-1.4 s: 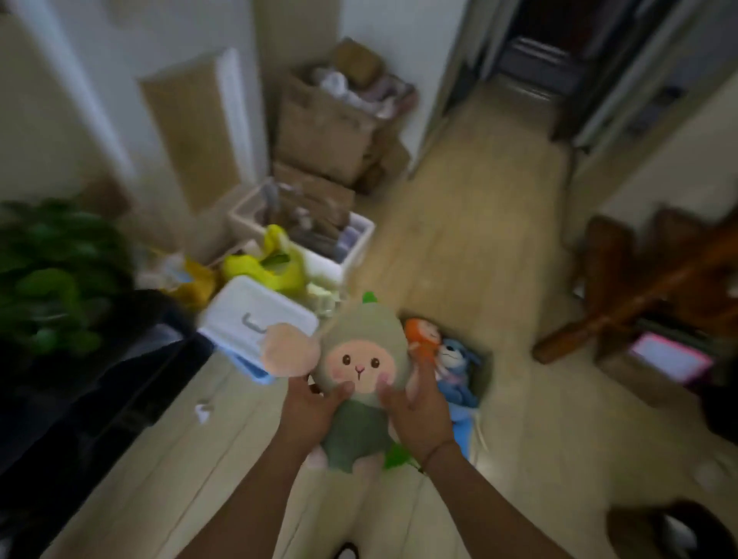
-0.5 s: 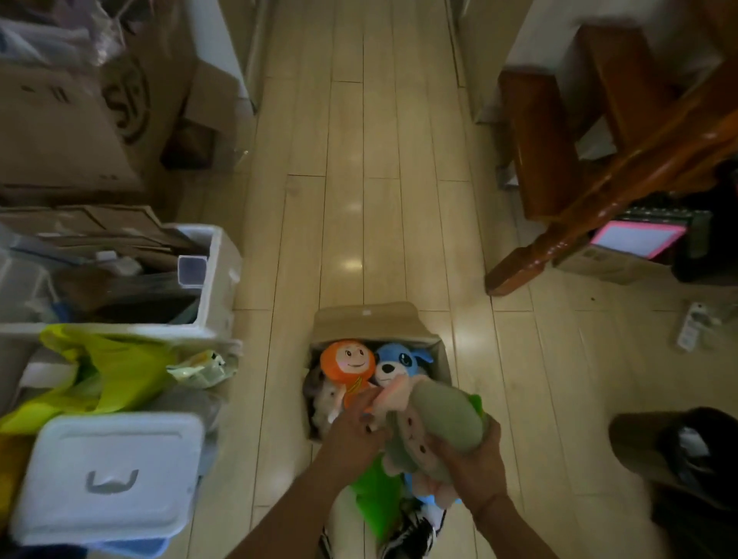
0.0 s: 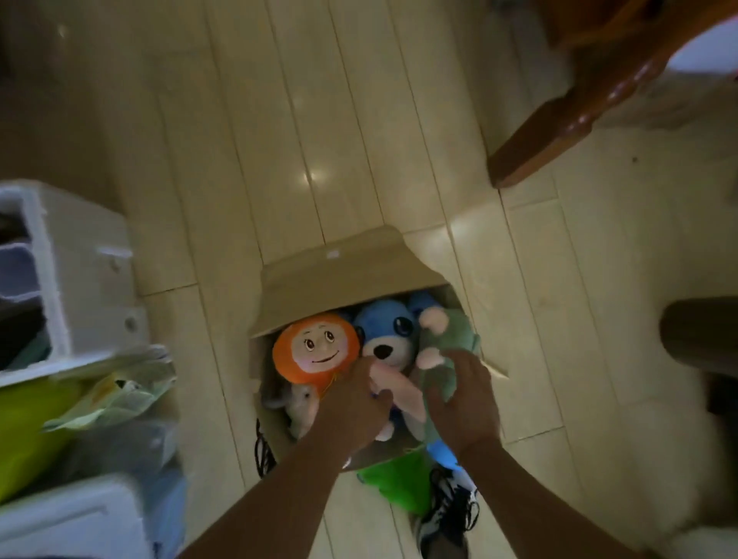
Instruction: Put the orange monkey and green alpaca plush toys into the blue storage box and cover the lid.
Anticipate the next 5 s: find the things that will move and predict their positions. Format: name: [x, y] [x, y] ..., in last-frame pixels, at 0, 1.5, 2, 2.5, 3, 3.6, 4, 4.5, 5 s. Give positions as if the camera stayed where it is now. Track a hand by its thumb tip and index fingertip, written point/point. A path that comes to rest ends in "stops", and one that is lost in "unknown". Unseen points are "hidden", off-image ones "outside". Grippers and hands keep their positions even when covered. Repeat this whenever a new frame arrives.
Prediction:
green alpaca plush: [438, 369] [422, 349] [422, 349] [422, 349] hidden hidden hidden hidden hidden
blue fabric storage box: [363, 363] [363, 363] [370, 367] [357, 331] [367, 377] [368, 366] [366, 352] [366, 358] [367, 363]
left hand: [392, 392]/[380, 361] [361, 395]/[349, 327] [262, 310]/[265, 332] [227, 257]/[242, 263] [314, 419]/[302, 373] [356, 466]/[347, 389] [351, 437]/[344, 379] [340, 402]/[298, 365] [291, 365]/[271, 365]
right hand: [428, 377]/[440, 361] [392, 412]/[370, 372] [417, 279]/[429, 278] [459, 236]/[451, 230] [461, 428]/[459, 409] [429, 391]/[481, 406] [421, 386]/[469, 387] [425, 333]/[479, 307] [437, 338]/[466, 330]

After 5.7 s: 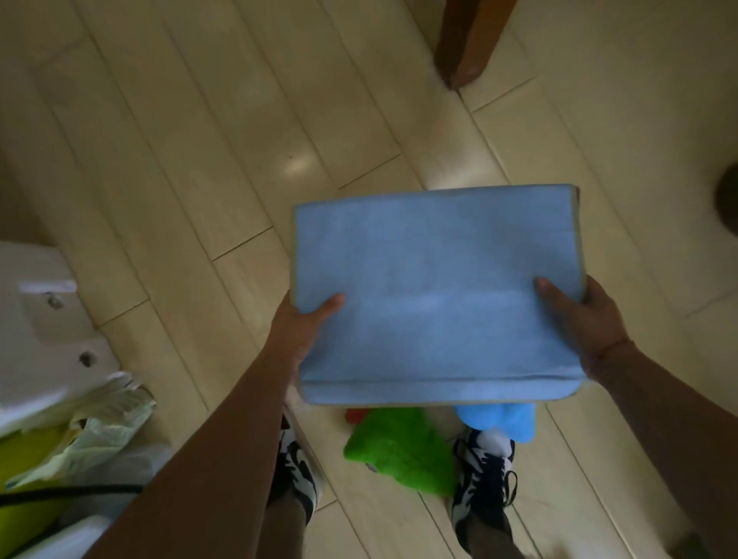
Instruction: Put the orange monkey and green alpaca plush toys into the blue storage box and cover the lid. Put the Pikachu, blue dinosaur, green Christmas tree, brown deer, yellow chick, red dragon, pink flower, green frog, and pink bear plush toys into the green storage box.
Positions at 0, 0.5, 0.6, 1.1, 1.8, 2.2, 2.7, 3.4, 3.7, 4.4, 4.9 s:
blue fabric storage box: [438, 294] [477, 302] [473, 299] [472, 299] [605, 406] [683, 411] [729, 371] [699, 322] stops
left hand: [352, 297]/[324, 282] [439, 286]/[390, 260] [430, 283]/[388, 257] [415, 284]/[385, 281] [604, 368]/[569, 353] [725, 393]/[711, 375] outside/[691, 316] outside outside outside outside
right hand: [536, 283]/[546, 276] [624, 351]/[660, 335] [622, 343]/[662, 328] [614, 341]/[614, 349] outside outside outside outside outside outside outside

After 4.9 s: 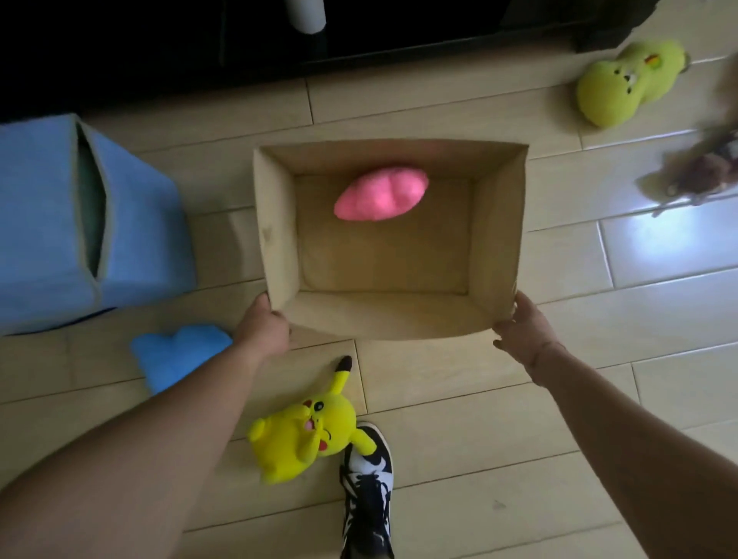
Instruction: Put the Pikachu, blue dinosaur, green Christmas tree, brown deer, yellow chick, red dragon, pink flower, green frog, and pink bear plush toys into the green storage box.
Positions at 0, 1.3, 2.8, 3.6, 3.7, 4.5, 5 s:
green fabric storage box: [390, 242] [388, 195] stops
yellow Pikachu plush: [307, 433] [289, 396] [343, 223] [323, 215] stops
pink flower plush: [382, 194] [382, 194] [426, 205] stops
blue dinosaur plush: [180, 355] [180, 355] [180, 355] [180, 355] [180, 355] [170, 383] [116, 426]
left hand: [279, 316]/[284, 302] [299, 433]/[238, 387] [364, 235]/[319, 217] [157, 254]/[101, 251] [59, 333]/[38, 335] [146, 431]/[114, 428] [5, 486]/[90, 452]
right hand: [496, 323]/[490, 295] [281, 433]/[337, 397] [435, 232]/[426, 191] [200, 266]/[205, 219] [101, 335]/[115, 278] [154, 385]/[105, 373] [83, 412]/[67, 401]

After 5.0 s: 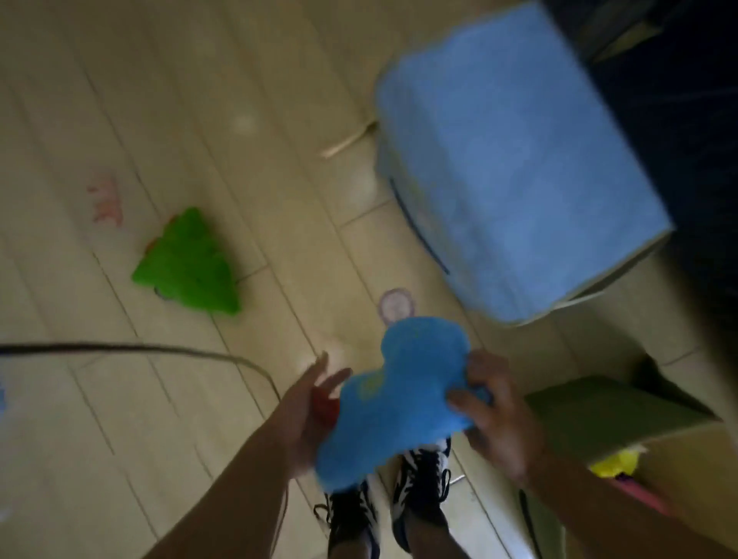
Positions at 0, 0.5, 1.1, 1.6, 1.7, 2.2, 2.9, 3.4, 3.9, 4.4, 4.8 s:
blue dinosaur plush: [398, 398] [526, 482] [576, 538] stops
green Christmas tree plush: [188, 265] [188, 265] [188, 265] [188, 265] [188, 265] [188, 265] [188, 265] [188, 273] outside hidden hidden
left hand: [344, 359]/[362, 376] outside/[632, 505] outside outside/[687, 532] outside/[662, 492] [63, 420]/[21, 359] [43, 244]/[51, 252] [116, 257]/[158, 275] unknown
right hand: [436, 413]/[442, 395] outside/[698, 542] outside outside outside [125, 448]/[195, 339] [108, 228]/[156, 206] [170, 249]/[197, 239] unknown

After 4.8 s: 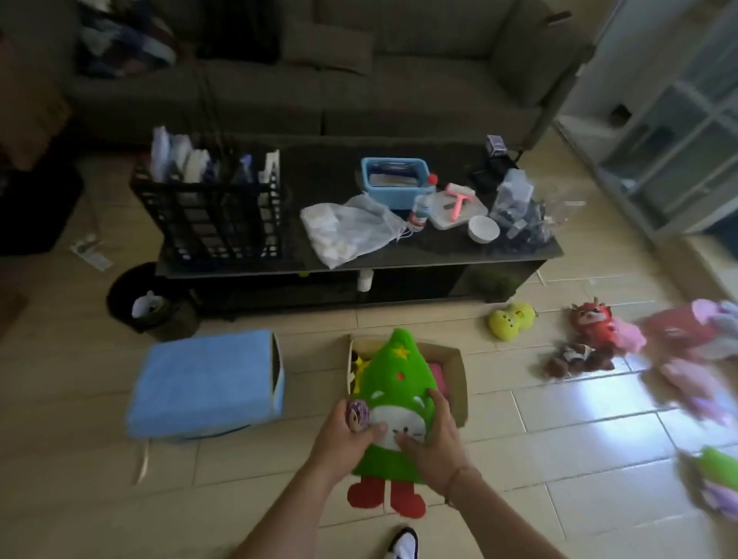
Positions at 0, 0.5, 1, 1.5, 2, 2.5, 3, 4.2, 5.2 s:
green Christmas tree plush: [394, 415] [427, 375] [400, 377] [393, 387] stops
brown deer plush: [580, 360] [580, 360] [580, 360] [580, 360] [580, 360] [580, 360] [575, 364] [506, 362] [421, 384]
left hand: [389, 423]/[370, 403] [429, 395]/[410, 371] [395, 394]/[383, 368] [434, 386]/[413, 358] [601, 345]/[571, 321] [621, 346]/[598, 337] [609, 344]/[595, 352] unknown
right hand: [395, 433]/[426, 384] [424, 384]/[453, 342] [405, 396]/[407, 367] [442, 390]/[437, 372] [603, 345]/[612, 338] [625, 339]/[633, 334] [603, 349]/[600, 348] [536, 354]/[516, 341] [422, 392]/[434, 376]

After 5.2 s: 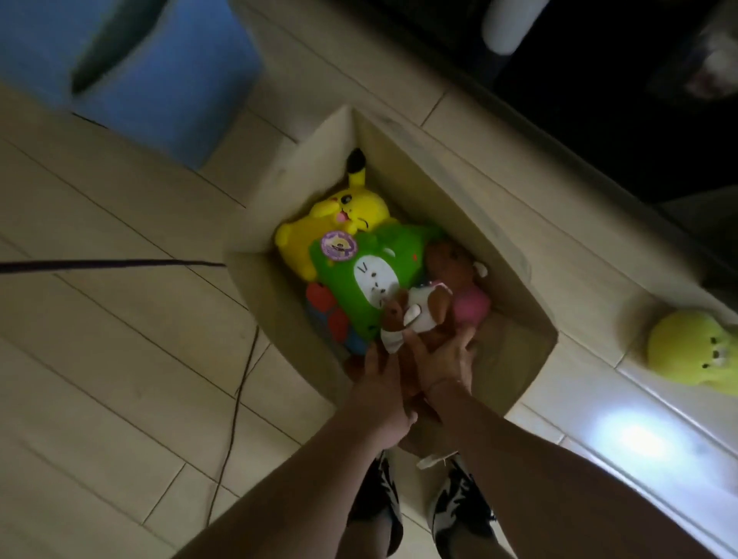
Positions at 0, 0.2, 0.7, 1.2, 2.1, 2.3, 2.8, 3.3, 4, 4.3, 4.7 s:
brown deer plush: [421, 313] [425, 316] [432, 340] stops
yellow chick plush: [695, 349] [695, 349] [695, 349] [695, 349] [695, 349] [690, 348] [711, 441] [454, 304] [334, 228] [334, 228] hidden
left hand: [418, 400]/[399, 334] [410, 392]/[398, 351] [378, 385]/[371, 364] [439, 445]/[414, 366] outside outside outside [481, 360]/[421, 322] [457, 424]/[438, 385] outside outside
right hand: [405, 329]/[458, 321] [409, 336]/[455, 318] [422, 406]/[423, 395] [489, 522]/[470, 480] outside outside outside [527, 374]/[539, 344] [492, 411]/[488, 385] outside outside

